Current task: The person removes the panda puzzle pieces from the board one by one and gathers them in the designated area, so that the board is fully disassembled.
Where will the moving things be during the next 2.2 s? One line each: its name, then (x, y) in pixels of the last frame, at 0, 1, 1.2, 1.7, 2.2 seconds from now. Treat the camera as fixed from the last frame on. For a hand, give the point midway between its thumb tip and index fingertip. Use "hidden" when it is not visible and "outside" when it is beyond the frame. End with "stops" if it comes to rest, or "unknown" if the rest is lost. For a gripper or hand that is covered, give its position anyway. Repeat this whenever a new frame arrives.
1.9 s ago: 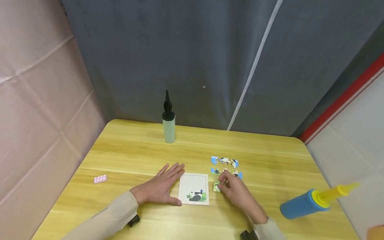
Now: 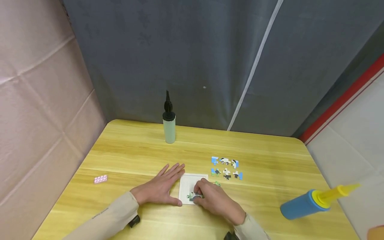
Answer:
black panda body puzzle piece: (193, 197) (195, 194) (201, 192) (221, 187) (228, 189)
right hand: (194, 200) (197, 196) (204, 193) (224, 189) (232, 191)

